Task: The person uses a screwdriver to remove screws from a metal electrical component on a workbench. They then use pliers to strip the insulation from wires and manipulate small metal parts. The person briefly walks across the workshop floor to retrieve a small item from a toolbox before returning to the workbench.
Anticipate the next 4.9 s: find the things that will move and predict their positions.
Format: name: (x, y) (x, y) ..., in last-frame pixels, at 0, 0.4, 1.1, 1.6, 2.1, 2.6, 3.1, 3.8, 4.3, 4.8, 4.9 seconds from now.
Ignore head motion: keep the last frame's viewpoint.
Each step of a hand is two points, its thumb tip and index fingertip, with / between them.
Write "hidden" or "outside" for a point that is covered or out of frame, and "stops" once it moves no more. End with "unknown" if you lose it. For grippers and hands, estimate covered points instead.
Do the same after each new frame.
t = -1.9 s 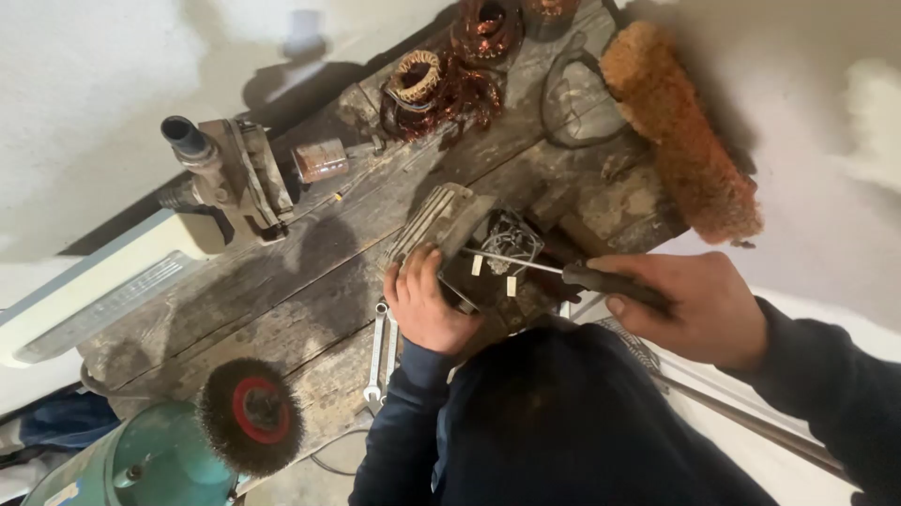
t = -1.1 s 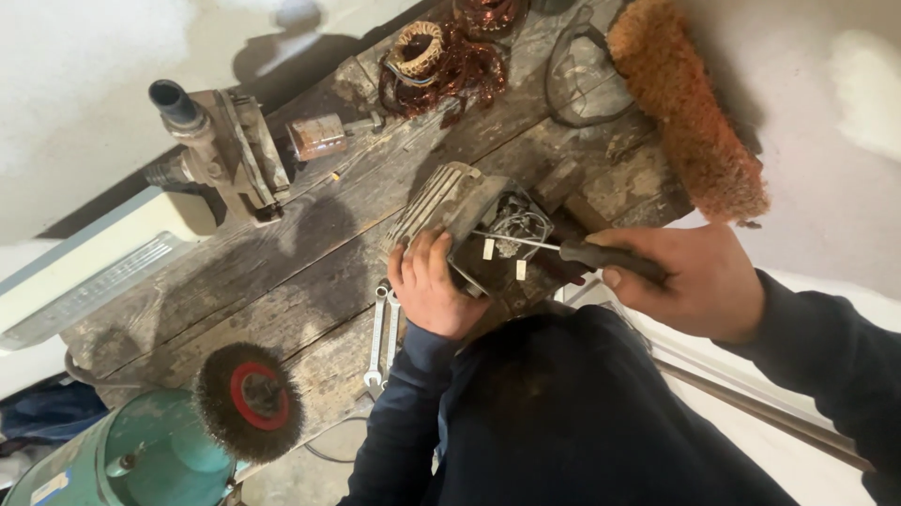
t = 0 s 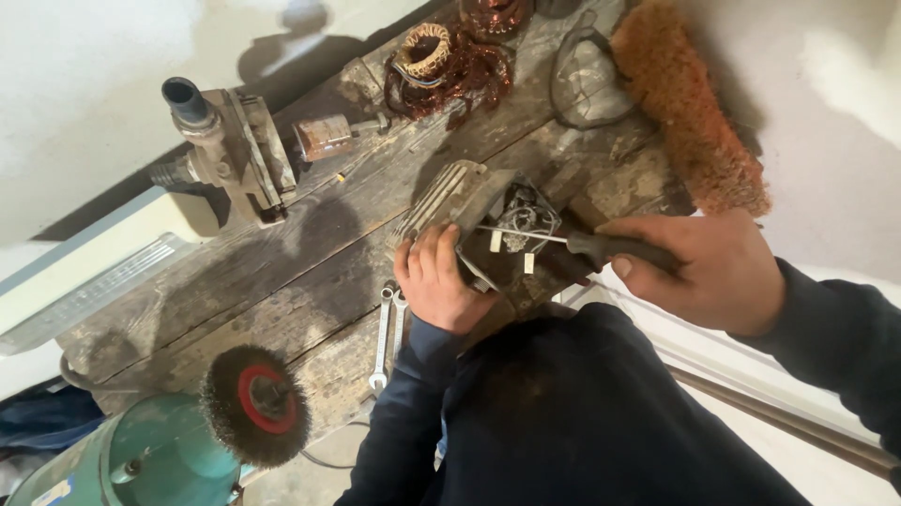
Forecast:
screwdriver with black and orange handle: (581, 243) (582, 239) (583, 239) (555, 205) (551, 203) (520, 209) (525, 189) (538, 195) (528, 204) (546, 190) (561, 183)
finned metal motor with open wiring box: (481, 229) (484, 227) (486, 228) (486, 226) (484, 226) (483, 221) (481, 218) (481, 219) (481, 220) (480, 209) (479, 208)
left hand: (506, 272)/(451, 224) (501, 277)/(452, 221) (507, 272)/(455, 221) (508, 272)/(456, 217) (512, 265)/(454, 207) (510, 258)/(449, 206) (509, 261)/(448, 201) (512, 260)/(449, 202) (509, 260)/(451, 201) (503, 256)/(446, 192) (504, 254)/(445, 191)
right hand: (622, 269)/(603, 237) (621, 261)/(607, 234) (614, 262)/(603, 232) (558, 228)/(597, 216) (588, 230)/(607, 211) (534, 227)/(533, 203) (581, 183)/(513, 174) (574, 222)/(534, 179) (582, 201)/(526, 191) (599, 206)/(536, 199) (565, 217)/(539, 145)

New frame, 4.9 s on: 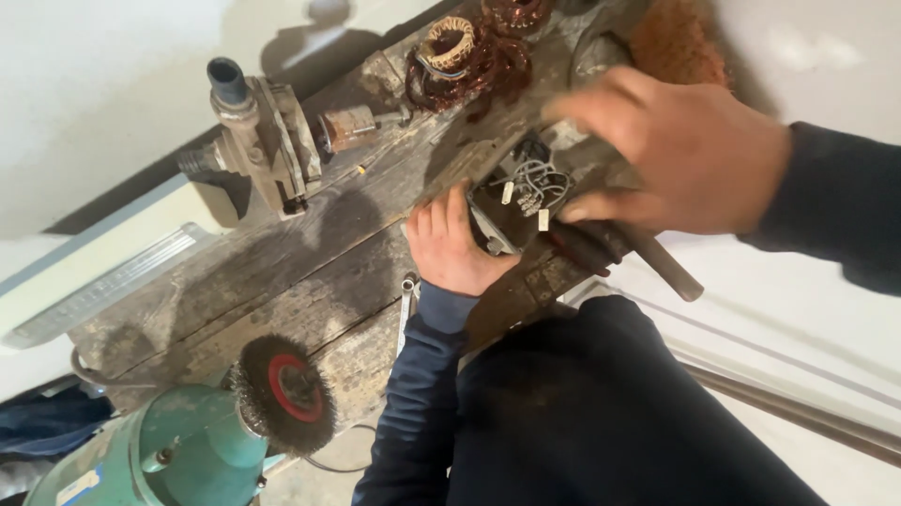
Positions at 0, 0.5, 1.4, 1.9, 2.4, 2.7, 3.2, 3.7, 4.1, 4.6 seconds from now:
screwdriver with black and orange handle: (580, 166) (576, 95) (552, 89) (548, 109) (605, 72) (638, 50) (600, 41) (584, 28) (596, 31) (605, 28)
finned metal motor with open wiring box: (490, 200) (497, 185) (515, 189) (507, 195) (497, 187) (497, 187) (497, 187) (521, 184) (515, 188) (513, 190)
left hand: (516, 244)/(460, 180) (540, 231)/(459, 147) (523, 146)/(517, 111) (510, 158)/(505, 143) (484, 149)/(474, 161) (489, 154)/(483, 149) (449, 132)/(462, 119) (559, 89)/(557, 75) (556, 86)/(554, 76) (564, 84)/(550, 83)
right hand: (584, 199)/(559, 129) (558, 148)/(516, 41) (624, 62)/(553, 78) (617, 97)/(556, 77) (670, 53)/(586, 74) (697, 43)/(665, 8) outside outside (604, 28)/outside (601, 32)/outside

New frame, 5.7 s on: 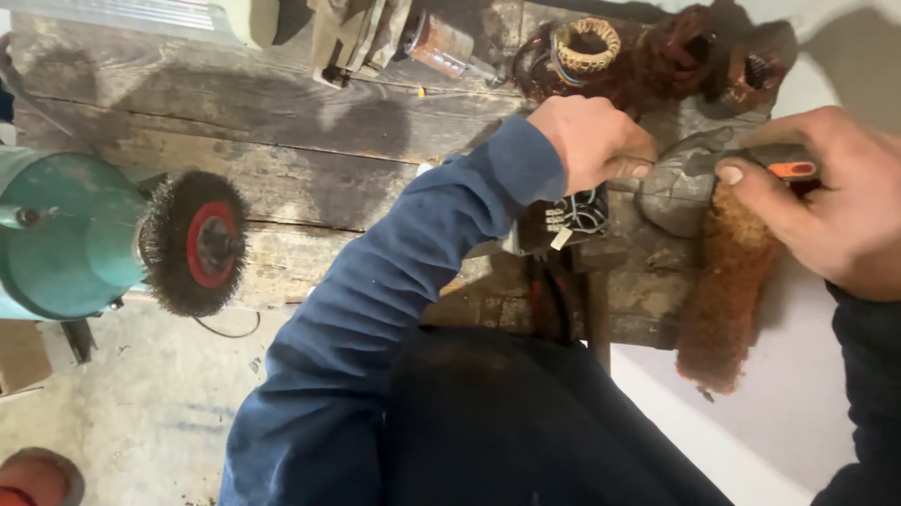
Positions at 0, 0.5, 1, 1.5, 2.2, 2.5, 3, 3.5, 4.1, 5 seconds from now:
screwdriver with black and orange handle: (725, 166) (712, 172) (715, 180) (725, 168) (730, 166) (724, 165) (716, 163) (696, 179) (662, 167) (701, 167)
left hand: (648, 175)/(649, 161) (647, 179)/(641, 165) (644, 173)/(648, 163) (650, 167)/(652, 151) (651, 164)/(656, 153) (650, 162)/(658, 149) (652, 162)/(662, 148) (630, 175)/(639, 161) (626, 179)/(623, 165) (625, 182)/(619, 167)
right hand: (726, 169)/(757, 141) (734, 181)/(745, 163) (736, 196)/(723, 158) (741, 195)/(721, 153) (751, 192)/(734, 157) (729, 182)/(712, 156) (733, 184)/(716, 161) (715, 192)/(716, 156) (739, 200)/(713, 154) (752, 213)/(697, 170)

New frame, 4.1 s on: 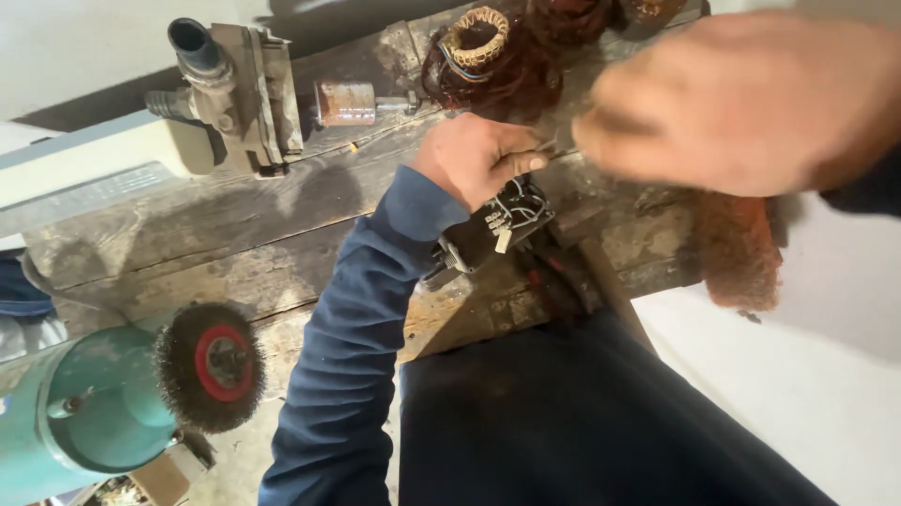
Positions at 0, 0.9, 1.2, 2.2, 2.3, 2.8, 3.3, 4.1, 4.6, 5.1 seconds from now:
screwdriver with black and orange handle: (570, 143) (577, 150) (592, 118) (582, 156) (579, 161) (633, 148) (659, 213) (667, 187) hidden hidden
left hand: (546, 165)/(542, 149) (546, 169)/(540, 153) (547, 164)/(534, 150) (481, 167)/(501, 155) (477, 168)/(480, 159) (479, 164)/(468, 166) (471, 171)/(465, 167) (477, 170)/(467, 165) (374, 270)/(375, 279) (371, 317)/(367, 310)
right hand: (653, 148)/(616, 108) (650, 171)/(570, 158) (653, 151)/(622, 92) (665, 176)/(593, 161) (663, 173)/(593, 164) (711, 182)/(658, 155) (723, 234)/(727, 239) (728, 205)/(753, 186) (744, 207)/(765, 172) unknown

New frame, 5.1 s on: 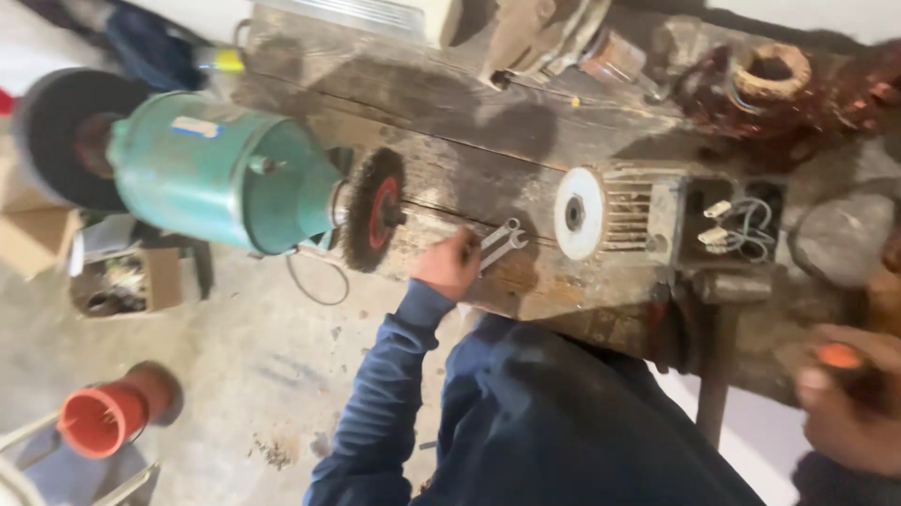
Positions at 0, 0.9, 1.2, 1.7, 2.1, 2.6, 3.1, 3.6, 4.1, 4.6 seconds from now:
screwdriver with black and orange handle: hidden outside outside (834, 224) (825, 228) (835, 226) (829, 226) (834, 234) (832, 225) (784, 286)
left hand: (480, 251)/(478, 243) (551, 278)/(568, 261) (657, 280)/(704, 252) (688, 267)/(726, 233) (680, 269)/(714, 234) (686, 271)/(718, 237) (689, 267)/(723, 233) (687, 257)/(717, 232) (715, 272)/(727, 238) (713, 266)/(722, 248)

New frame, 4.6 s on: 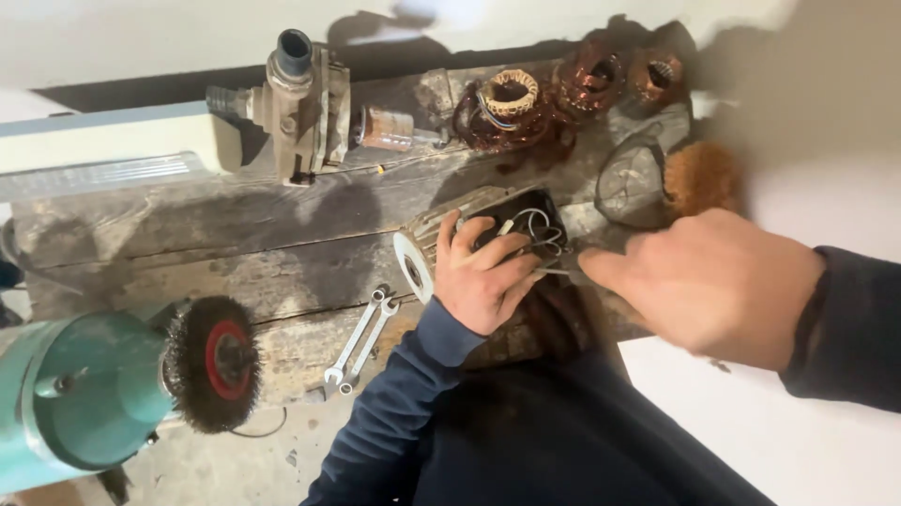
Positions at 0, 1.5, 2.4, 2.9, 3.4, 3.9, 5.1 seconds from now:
screwdriver with black and orange handle: (584, 274) (572, 279) (589, 286) (592, 285) (590, 284) (583, 259) (794, 209)
finned metal motor with open wiring box: (486, 245) (483, 252) (491, 250) (492, 253) (498, 252) (499, 245) (529, 256)
left hand: (536, 274)/(534, 259) (526, 278)/(532, 259) (523, 283)/(544, 260) (535, 285)/(546, 264) (545, 285)/(534, 266) (540, 273)/(527, 256) (613, 239)/(569, 236)
right hand: (630, 309)/(615, 270) (611, 326)/(632, 265) (656, 299)/(594, 279) (651, 302)/(592, 282) (657, 302)/(605, 297) (644, 278)/(590, 259) (837, 259)/(829, 247)

